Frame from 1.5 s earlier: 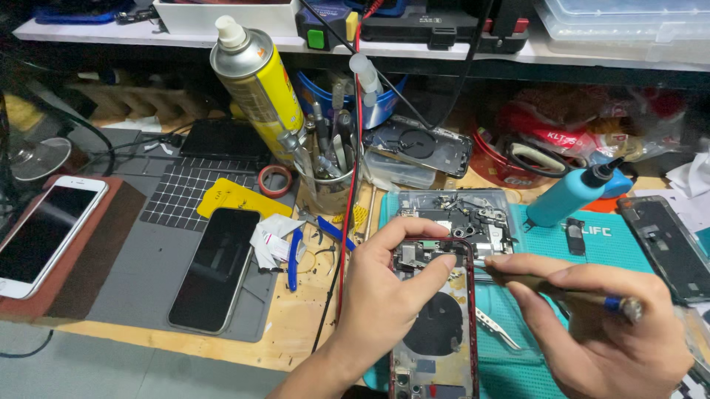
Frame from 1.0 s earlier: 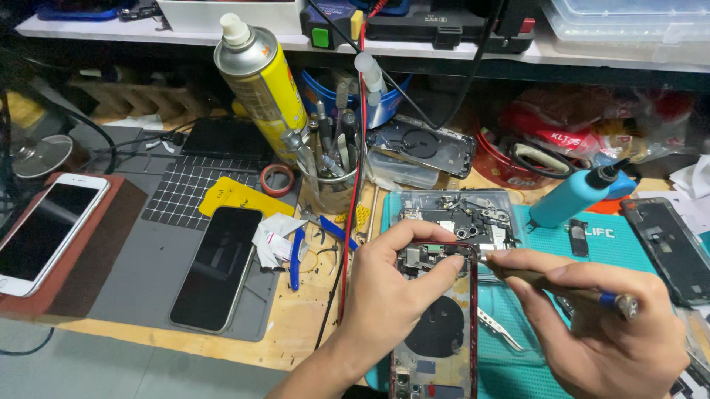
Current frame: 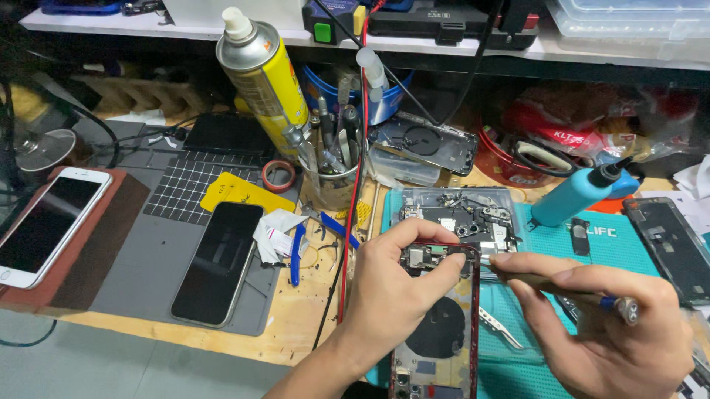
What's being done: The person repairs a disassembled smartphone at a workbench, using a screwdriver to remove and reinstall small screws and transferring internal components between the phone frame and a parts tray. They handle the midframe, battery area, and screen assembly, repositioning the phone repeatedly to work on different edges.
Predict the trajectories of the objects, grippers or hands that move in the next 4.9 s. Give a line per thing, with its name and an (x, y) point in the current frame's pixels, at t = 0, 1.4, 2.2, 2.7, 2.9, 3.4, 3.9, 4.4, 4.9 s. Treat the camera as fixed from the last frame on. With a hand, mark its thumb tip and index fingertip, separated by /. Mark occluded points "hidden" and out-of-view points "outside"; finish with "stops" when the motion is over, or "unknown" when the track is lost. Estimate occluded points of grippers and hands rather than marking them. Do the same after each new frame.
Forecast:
red smartphone housing: (437, 328) (444, 306) (424, 230) (446, 231) (447, 239) (433, 217) (444, 228) (455, 235) (466, 233)
brass screwdriver with blue band: (564, 289) (549, 244) (503, 232) (483, 228) (482, 229) (482, 223) (502, 235) (506, 242) (497, 235)
left hand: (460, 260)/(453, 243) (419, 231)/(456, 231) (457, 214)/(459, 206) (485, 236)/(479, 187) (477, 259)/(473, 202) (468, 222)/(468, 191) (474, 239)/(472, 205) (485, 249)/(483, 211) (499, 249)/(493, 210)
right hand: (527, 292)/(573, 260) (509, 245)/(581, 206) (510, 233)/(501, 255) (501, 225)/(494, 253) (508, 231)/(485, 249) (488, 233)/(468, 218) (504, 246)/(495, 225) (510, 226)/(492, 247) (516, 246)/(504, 242)

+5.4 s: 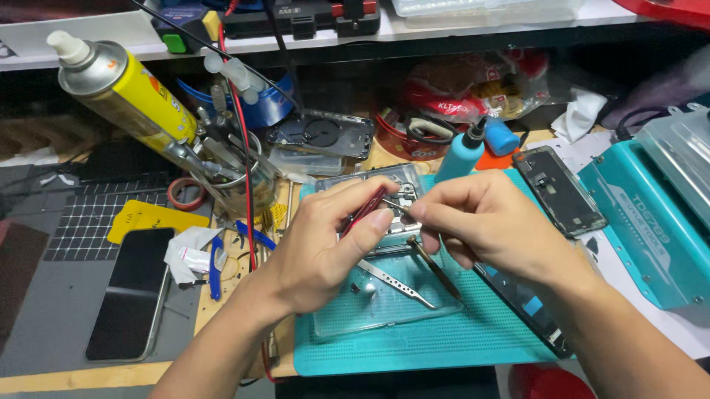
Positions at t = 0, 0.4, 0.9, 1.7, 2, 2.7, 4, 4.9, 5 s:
red smartphone housing: (364, 211) (355, 252) (347, 295) (363, 291) (365, 289) (288, 272) (369, 298) (370, 332) (368, 333)
brass screwdriver with blue band: (408, 209) (414, 220) (421, 235) (450, 213) (464, 214) (414, 240) (435, 261) (451, 303) (454, 307)
left hand: (386, 218)/(393, 194) (382, 213)/(396, 218) (385, 206)/(405, 230) (348, 186)/(407, 215) (351, 187)/(413, 219) (254, 173)/(329, 190) (356, 204)/(410, 199) (378, 292)/(420, 270) (375, 292)/(421, 269)
right hand: (422, 212)/(415, 230) (412, 226)/(406, 217) (426, 245)/(415, 235) (428, 224)/(435, 197) (444, 224)/(445, 202) (409, 243)/(404, 250) (418, 255)/(417, 245) (423, 290)/(412, 272) (424, 297)/(411, 282)

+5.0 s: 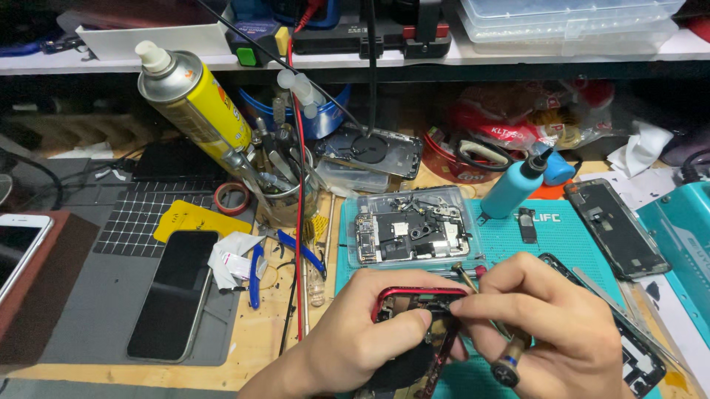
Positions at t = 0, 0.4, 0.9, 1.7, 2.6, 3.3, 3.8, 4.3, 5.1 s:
red smartphone housing: (412, 361) (413, 373) (398, 345) (417, 304) (422, 303) (422, 291) (396, 252) (423, 276) (398, 263)
brass screwdriver with blue band: (504, 344) (494, 373) (586, 334) (521, 267) (511, 274) (494, 246) (492, 240) (483, 260) (471, 261)
left hand: (423, 320)/(469, 299) (445, 332)/(468, 305) (421, 290)/(449, 281) (423, 246)/(447, 233) (426, 247)/(445, 238) (417, 227)/(431, 223) (403, 225)/(413, 193) (434, 261)/(438, 204) (419, 248)/(416, 200)
right hand: (469, 328)/(458, 311) (469, 338)/(460, 314) (581, 280)/(528, 267) (475, 268)/(572, 224) (465, 270)/(549, 238) (446, 253)/(501, 212) (490, 247)/(504, 226) (501, 260)/(481, 265) (469, 260)/(462, 254)

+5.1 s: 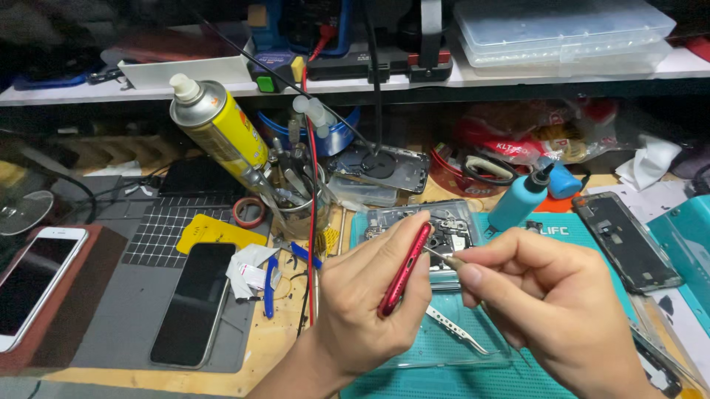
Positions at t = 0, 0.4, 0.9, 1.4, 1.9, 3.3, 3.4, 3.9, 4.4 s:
red smartphone housing: (404, 272) (399, 268) (408, 250) (402, 236) (418, 301) (406, 316) (408, 316) (407, 315) (400, 318)
brass screwdriver with blue band: (477, 272) (472, 273) (503, 267) (495, 225) (464, 221) (463, 231) (466, 228) (469, 223) (461, 241)
left hand: (424, 258)/(420, 212) (418, 258)/(415, 210) (425, 240)/(428, 200) (430, 220)/(438, 210) (426, 237)/(444, 228) (427, 250)/(442, 247) (423, 256)/(438, 250) (424, 253)/(439, 249) (416, 256)/(435, 246)
right hand: (475, 271)/(469, 265) (453, 276)/(467, 267) (475, 256)/(476, 238) (481, 221)/(485, 206) (433, 219)/(469, 168) (439, 247)/(460, 193) (447, 242)/(461, 187) (447, 244)/(472, 180) (447, 263)/(487, 205)

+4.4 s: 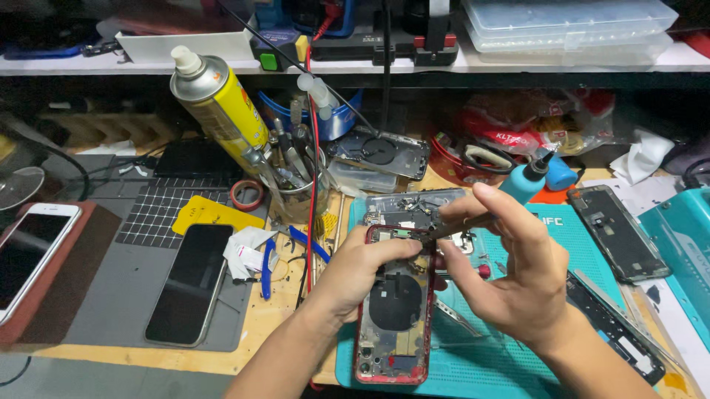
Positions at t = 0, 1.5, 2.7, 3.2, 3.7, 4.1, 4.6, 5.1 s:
red smartphone housing: (396, 303) (390, 306) (356, 293) (424, 304) (421, 314) (419, 317) (414, 319) (411, 328)
brass screwdriver with blue band: (460, 226) (457, 223) (474, 229) (490, 280) (492, 300) (495, 325) (593, 338) (573, 319)
left hand: (414, 242)/(432, 233) (404, 246)/(427, 242) (361, 217)/(392, 221) (424, 201)/(465, 246) (421, 217)/(464, 267) (419, 235)/(477, 269) (405, 232)/(470, 262) (382, 220)/(464, 271)
right hand: (445, 249)/(488, 190) (436, 239)/(483, 169) (464, 242)/(449, 239) (470, 259)/(473, 237) (466, 269)/(476, 252) (473, 287)/(478, 269) (516, 278)/(511, 266) (602, 294)/(546, 302)

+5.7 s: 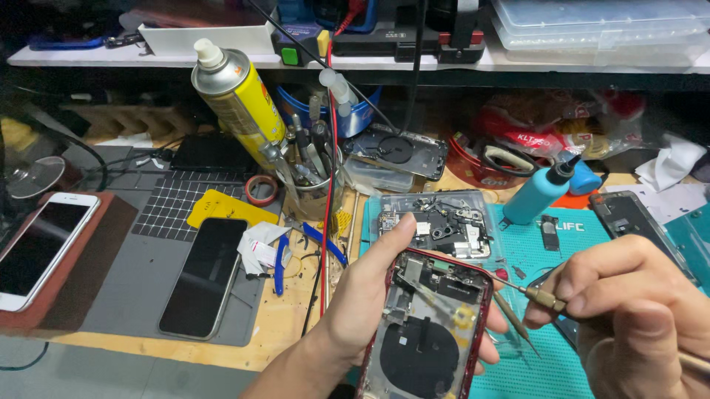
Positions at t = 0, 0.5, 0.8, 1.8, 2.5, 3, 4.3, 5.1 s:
red smartphone housing: (424, 341) (425, 340) (424, 338) (421, 339) (360, 280) (395, 265) (416, 299) (419, 304)
brass screwdriver with blue band: (605, 324) (580, 309) (583, 297) (579, 302) (612, 278) (620, 314) (586, 278) (571, 279)
left hand: (404, 220)/(486, 290) (401, 221)/(486, 278) (400, 217)/(483, 274) (404, 221)/(475, 277) (441, 330)/(427, 298) (418, 174)/(463, 205) (415, 212)/(462, 205) (427, 221)/(471, 213)
right hand: (656, 308)/(575, 306) (595, 273)/(550, 286) (604, 256)/(556, 280) (602, 260)/(554, 286) (686, 250)/(588, 270) (588, 273)/(539, 251) (603, 252)/(570, 268) (591, 241)/(529, 263)

